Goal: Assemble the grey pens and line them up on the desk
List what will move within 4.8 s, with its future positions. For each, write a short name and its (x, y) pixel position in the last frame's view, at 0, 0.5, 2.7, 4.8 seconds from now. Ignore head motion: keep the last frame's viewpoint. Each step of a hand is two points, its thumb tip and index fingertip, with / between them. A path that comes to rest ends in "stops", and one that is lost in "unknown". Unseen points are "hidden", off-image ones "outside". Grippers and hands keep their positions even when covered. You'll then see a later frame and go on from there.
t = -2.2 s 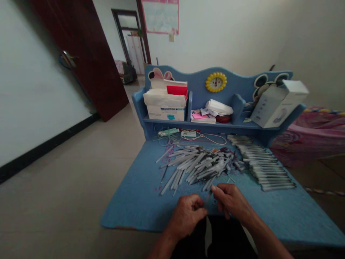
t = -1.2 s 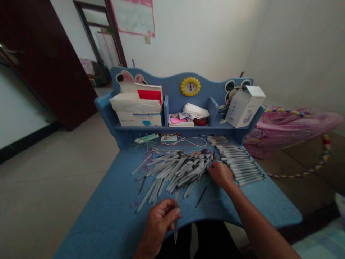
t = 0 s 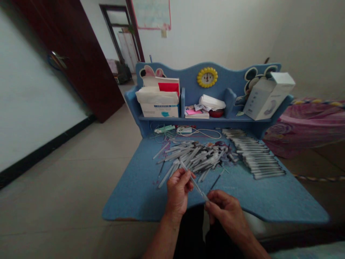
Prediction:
translucent grey pen: (193, 180) (193, 181) (188, 178) (241, 129)
clear pen cap: (207, 199) (205, 196) (197, 185) hidden

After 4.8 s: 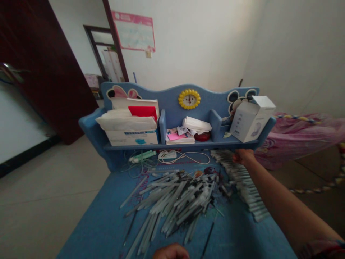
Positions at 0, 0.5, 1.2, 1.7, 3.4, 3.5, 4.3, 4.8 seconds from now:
translucent grey pen barrel: hidden hidden hidden hidden (183, 237) (184, 250) (195, 242) (175, 253)
right hand: (235, 147)/(234, 149) (219, 221)/(218, 225) (224, 252)/(220, 246) (224, 254)/(221, 244) (209, 253)/(200, 235) (206, 249)/(196, 237) (208, 255)/outside (229, 217)/(225, 217)

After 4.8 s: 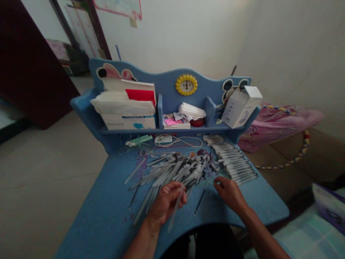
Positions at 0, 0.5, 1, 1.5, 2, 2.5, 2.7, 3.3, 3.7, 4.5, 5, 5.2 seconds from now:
translucent grey pen barrel: (176, 209) (170, 208) (172, 206) (171, 209) (174, 217) (174, 218) (173, 219) (172, 220) (172, 220) (172, 212) stops
thin black ink refill: (201, 201) (201, 201) (201, 201) (210, 202) (207, 194) (200, 186) (198, 186) (195, 189) (191, 195) hidden hidden hidden
left hand: (183, 190)/(184, 190) (179, 187)/(179, 189) (179, 187)/(180, 190) (179, 190)/(179, 192) (185, 199)/(184, 201) (185, 203)/(186, 203) (184, 203)/(185, 203) (185, 206)/(185, 205) (185, 205)/(186, 204) (180, 202)/(181, 202) (180, 200)/(181, 200) (180, 199)/(181, 199)
right hand: (215, 185)/(212, 186) (210, 214)/(212, 219) (204, 191)/(207, 196) (207, 195)/(208, 200) (211, 184)/(212, 190) (209, 176)/(209, 179) (208, 175)/(208, 179) (202, 179)/(202, 182) (195, 188)/(196, 193) (215, 176)/(213, 175) (215, 171)/(213, 171) (214, 172)/(213, 171)

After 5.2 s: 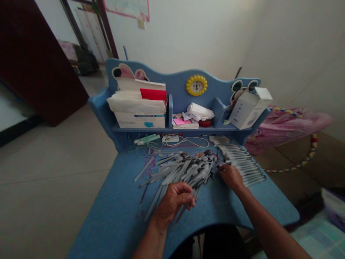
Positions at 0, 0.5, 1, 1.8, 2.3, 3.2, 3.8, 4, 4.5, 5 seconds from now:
small pen tip: hidden hidden (224, 173) (197, 189) (195, 189) (195, 191) (196, 193) (196, 193) (198, 194) (199, 194)
left hand: (193, 196)/(193, 196) (194, 196)/(193, 194) (194, 196)/(193, 195) (194, 198)/(194, 199) (195, 199)/(195, 200) (196, 200)/(196, 201) (196, 200)/(197, 202) (196, 201)/(196, 201) (199, 205)/(197, 205) (198, 205)/(197, 204)
right hand: (222, 172)/(220, 171) (226, 175)/(224, 173) (226, 175)/(227, 177) (196, 187)/(199, 191) (194, 188)/(197, 192) (195, 190)/(199, 194) (195, 193)/(199, 196) (196, 194)/(198, 196) (198, 193)/(204, 203) (200, 195)/(202, 202)

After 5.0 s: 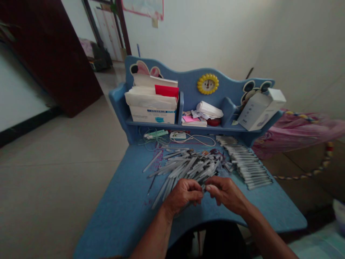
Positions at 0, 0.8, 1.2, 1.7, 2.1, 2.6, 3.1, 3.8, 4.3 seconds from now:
translucent grey pen barrel: (191, 199) (193, 200) (194, 200) (195, 200) (194, 201) (194, 200) (194, 201) (198, 196) (199, 198)
small pen tip: (204, 188) (205, 191) (206, 189) (206, 188) (207, 186) (208, 185) (207, 185) (211, 180) (211, 180)
left hand: (203, 197)/(202, 196) (204, 199)/(204, 197) (206, 201)/(204, 197) (207, 202)/(204, 197) (206, 197)/(206, 202) (206, 198)/(205, 196) (205, 198)/(205, 196) (204, 190)/(205, 199) (206, 195)/(205, 200)
right hand: (205, 188)/(207, 195) (207, 190)/(212, 200) (206, 190)/(212, 200) (205, 186)/(211, 198) (207, 183)/(213, 197) (208, 184)/(210, 191) (208, 185)/(211, 192) (209, 178)/(214, 187) (209, 179)/(214, 188)

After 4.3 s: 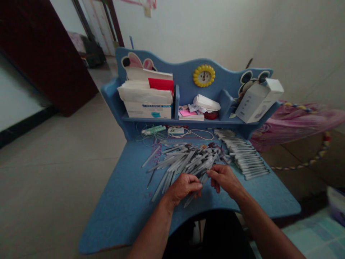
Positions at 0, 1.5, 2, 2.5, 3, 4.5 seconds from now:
translucent grey pen barrel: (196, 190) (194, 176) (192, 172) (189, 169) (189, 170) (185, 166)
small pen tip: (208, 173) (197, 195) (198, 189) (200, 184) (200, 183) (198, 177)
clear pen cap: hidden hidden hidden hidden (224, 173) (208, 179)
left hand: (203, 186)/(202, 191) (197, 175)/(196, 172) (194, 171)/(193, 167) (191, 169)/(189, 165) (191, 169)/(188, 165) (186, 166)/(183, 163)
right hand: (206, 171)/(211, 179) (219, 174)/(220, 181) (224, 166)/(222, 166) (223, 159)/(221, 160) (222, 174)/(220, 173) (208, 182)/(211, 183)

